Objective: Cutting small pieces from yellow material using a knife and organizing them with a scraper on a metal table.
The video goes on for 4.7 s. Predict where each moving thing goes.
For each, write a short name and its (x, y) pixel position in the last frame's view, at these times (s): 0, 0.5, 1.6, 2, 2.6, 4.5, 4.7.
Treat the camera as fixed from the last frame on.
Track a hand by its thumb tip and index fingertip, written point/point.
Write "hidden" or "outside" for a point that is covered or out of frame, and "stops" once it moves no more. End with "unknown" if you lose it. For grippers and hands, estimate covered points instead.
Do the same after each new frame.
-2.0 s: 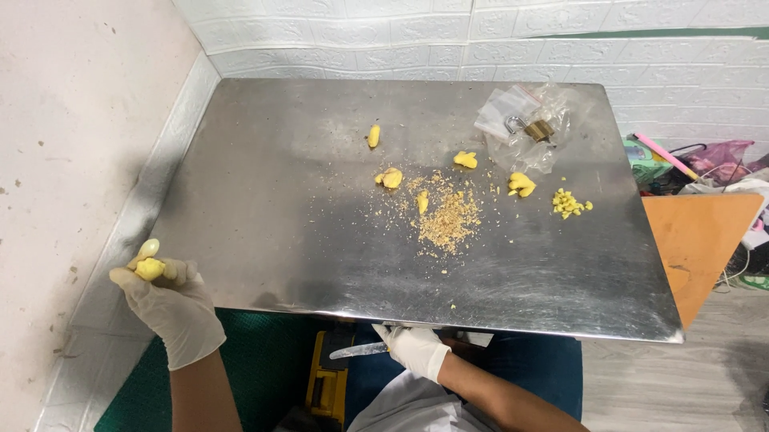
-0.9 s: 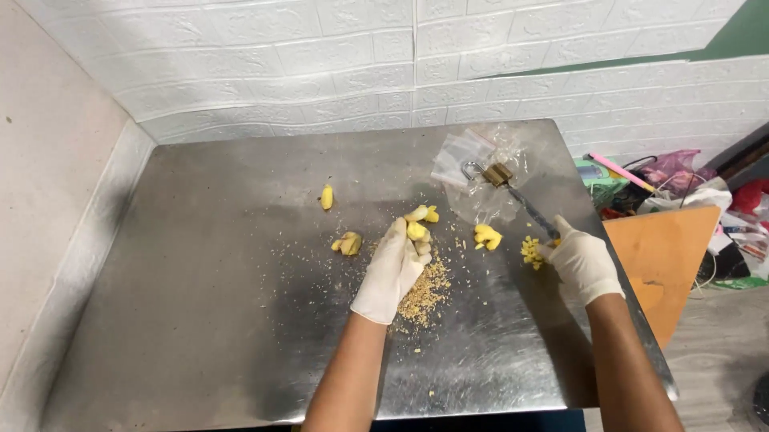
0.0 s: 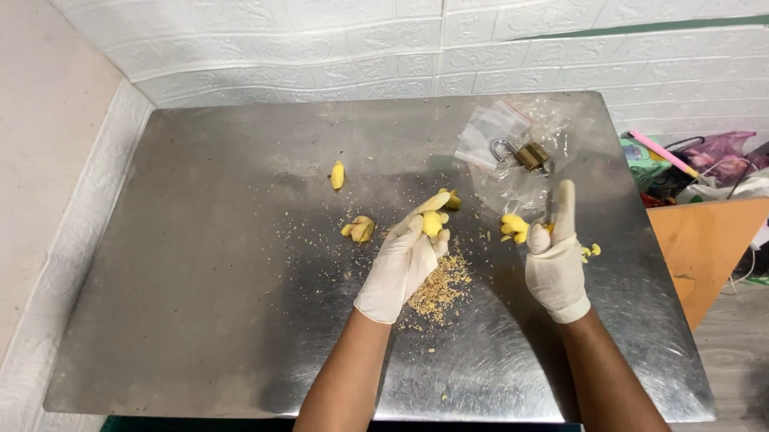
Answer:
small knife with orange handle: (552, 214) (466, 245) (456, 246) (459, 238) (455, 240) (574, 224) (571, 232)
peeled yellow ginger piece: (433, 223) (442, 228) (453, 236) (451, 233) (452, 236) (435, 223) (433, 224)
left hand: (421, 213)/(439, 197) (439, 222)/(449, 216) (452, 244)/(451, 230) (455, 238)/(450, 224) (453, 224)/(461, 220) (424, 217)/(430, 216) (424, 218)/(428, 216)
right hand: (537, 225)/(568, 184) (471, 262)/(479, 205) (472, 261)/(463, 228) (472, 254)/(465, 221) (468, 253)/(461, 224) (596, 248)/(591, 237) (591, 250)/(579, 231)

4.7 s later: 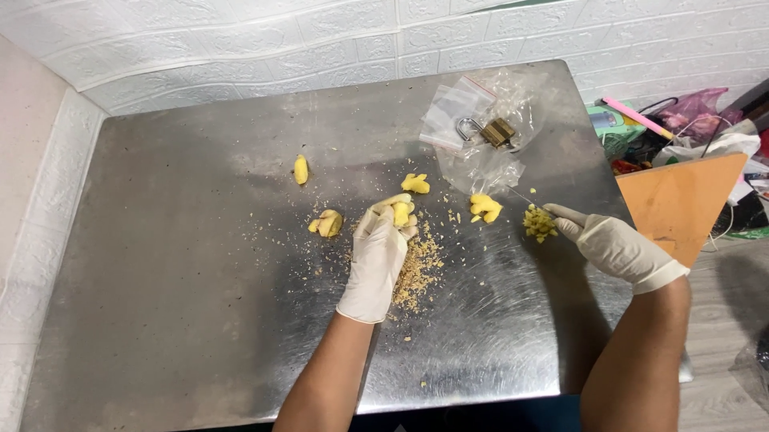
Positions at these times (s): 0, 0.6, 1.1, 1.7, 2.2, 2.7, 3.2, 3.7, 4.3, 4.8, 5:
small knife with orange handle: (540, 209) (566, 182) (444, 236) (454, 231) (439, 239) (438, 237) (440, 240) (435, 244) (424, 234) (435, 224) (441, 224)
peeled yellow ginger piece: (400, 214) (402, 214) (405, 222) (416, 230) (428, 225) (430, 228) (429, 233) (428, 237) (421, 231) (425, 227) (429, 225)
left hand: (389, 208)/(394, 206) (389, 207)/(402, 198) (383, 206)/(409, 206) (406, 214)/(419, 211) (423, 222)/(428, 213) (422, 228)/(430, 227) (423, 227)/(431, 223) (426, 232)/(432, 229) (424, 225)/(426, 220) (434, 221)/(425, 217) (437, 225)/(424, 220)
right hand: (559, 226)/(548, 207) (571, 203)/(575, 166) (459, 252)/(451, 204) (463, 251)/(456, 205) (450, 257)/(438, 210) (453, 254)/(437, 217) (455, 257)/(441, 223) (454, 257)/(439, 228) (440, 246)/(428, 215) (445, 240)/(436, 210) (447, 236)/(440, 207)

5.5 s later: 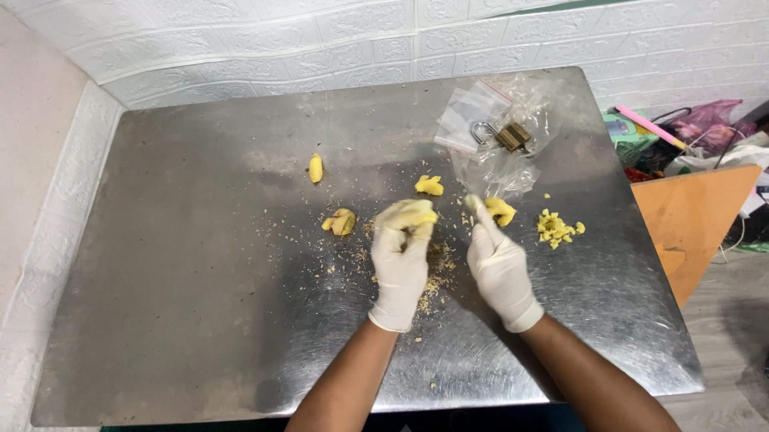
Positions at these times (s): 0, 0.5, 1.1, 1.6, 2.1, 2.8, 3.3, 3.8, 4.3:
small knife with orange handle: (477, 221) (557, 213) (558, 212) (543, 210) (453, 248) (445, 254) (444, 254) (446, 252) (470, 237)
peeled yellow ginger piece: (425, 218) (408, 209) (412, 211) (427, 216) (448, 239) (442, 247) (440, 250) (439, 250) (437, 245)
left hand: (429, 218)/(424, 211) (403, 212)/(401, 195) (407, 213)/(408, 200) (416, 212)/(434, 200) (426, 221)/(449, 250) (426, 228)/(440, 251) (417, 239)/(438, 257) (423, 241)/(430, 260) (422, 232)/(429, 249)
right hand: (480, 231)/(472, 197) (586, 234)/(564, 217) (572, 230)/(566, 218) (530, 226)/(527, 180) (470, 263)/(457, 221) (452, 267)/(438, 232) (450, 267)/(440, 237) (449, 262)/(441, 235) (468, 248)/(459, 219)

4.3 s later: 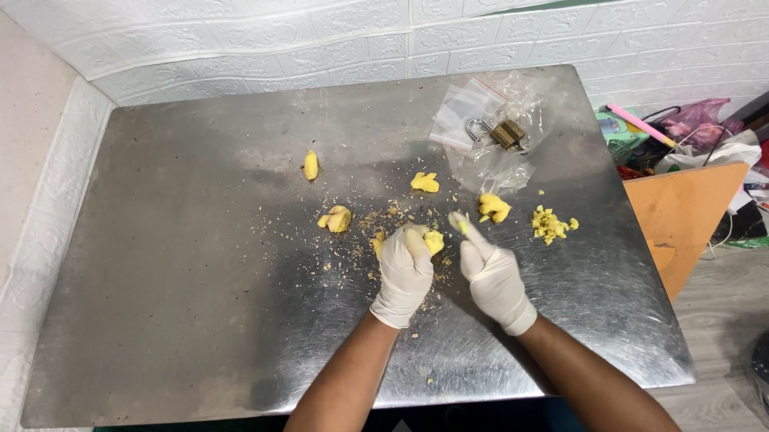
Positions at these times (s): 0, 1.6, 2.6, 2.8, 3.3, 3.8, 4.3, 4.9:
small knife with orange handle: (465, 234) (557, 208) (460, 243) (458, 244) (449, 238) (452, 234) stops
peeled yellow ginger piece: (433, 241) (433, 225) (454, 231) (453, 230) (449, 229) stops
left hand: (418, 229)/(425, 246) (417, 215)/(447, 222) (456, 235)/(455, 217) (458, 234)/(457, 217) (452, 234)/(451, 216) (449, 232)/(446, 220) (454, 228)/(453, 217) (453, 235)/(441, 223)
right hand: (464, 244)/(454, 216) (545, 224)/(547, 175) (473, 261)/(464, 215) (471, 261)/(460, 215) (459, 254)/(450, 215) (461, 246)/(455, 213) stops

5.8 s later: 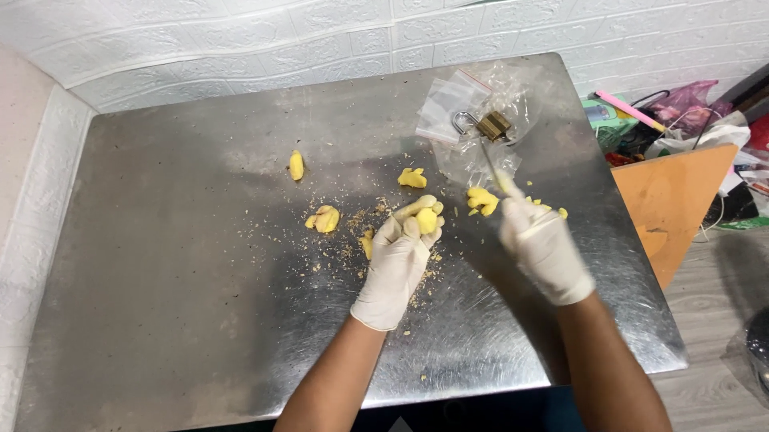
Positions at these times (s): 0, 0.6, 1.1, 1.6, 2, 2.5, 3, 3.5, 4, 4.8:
small knife with orange handle: (500, 188) (536, 208) (532, 194) (442, 246) (436, 250) (434, 252) (425, 253) (423, 255) (426, 253) (455, 243)
peeled yellow ginger piece: (427, 220) (412, 213) (426, 217) (429, 229) (430, 238) (431, 242) (424, 242) (420, 243) (420, 245) (415, 236)
left hand: (415, 216)/(425, 199) (401, 211)/(411, 196) (417, 215)/(421, 205) (411, 211)/(430, 222) (415, 215)/(433, 234) (422, 218)/(430, 236) (417, 222)/(431, 221) (407, 222)/(425, 220) (404, 224)/(424, 228) (401, 207)/(434, 222)
right hand: (504, 208)/(496, 232) (568, 225)/(549, 203) (534, 214)/(528, 175) (454, 262)/(444, 214) (448, 265)/(433, 221) (448, 267)/(431, 226) (434, 265)/(421, 230) (428, 265)/(422, 233) (427, 270)/(423, 237) (458, 260)/(448, 220)

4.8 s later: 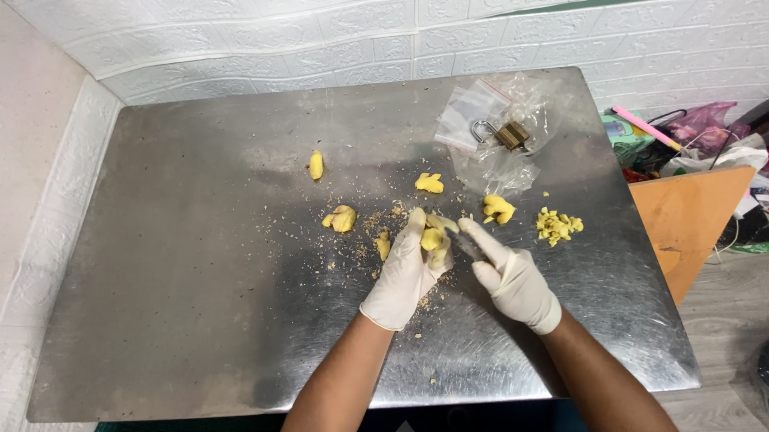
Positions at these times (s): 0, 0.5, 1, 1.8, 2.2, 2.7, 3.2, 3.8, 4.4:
small knife with orange handle: (470, 248) (459, 254) (460, 249) (464, 245) (464, 244) (459, 236) (469, 235) (469, 222) (494, 210)
peeled yellow ginger piece: (431, 239) (447, 234) (457, 235) (459, 235) (459, 234) (454, 236) (458, 235) (454, 227) (437, 222)
left hand: (418, 210)/(450, 226) (437, 216)/(451, 217) (464, 246)/(456, 220) (469, 237)/(461, 218) (468, 242)/(457, 223) (462, 249)/(449, 236) (471, 245)/(454, 231) (463, 228)/(454, 216) (429, 214)/(436, 204)
right hand: (472, 265)/(463, 225) (473, 270)/(462, 226) (471, 266)/(463, 223) (473, 262)/(466, 223) (468, 259)/(459, 222) (465, 253)/(459, 222) (471, 245)/(466, 219) (475, 241)/(467, 225) (497, 227)/(476, 213)

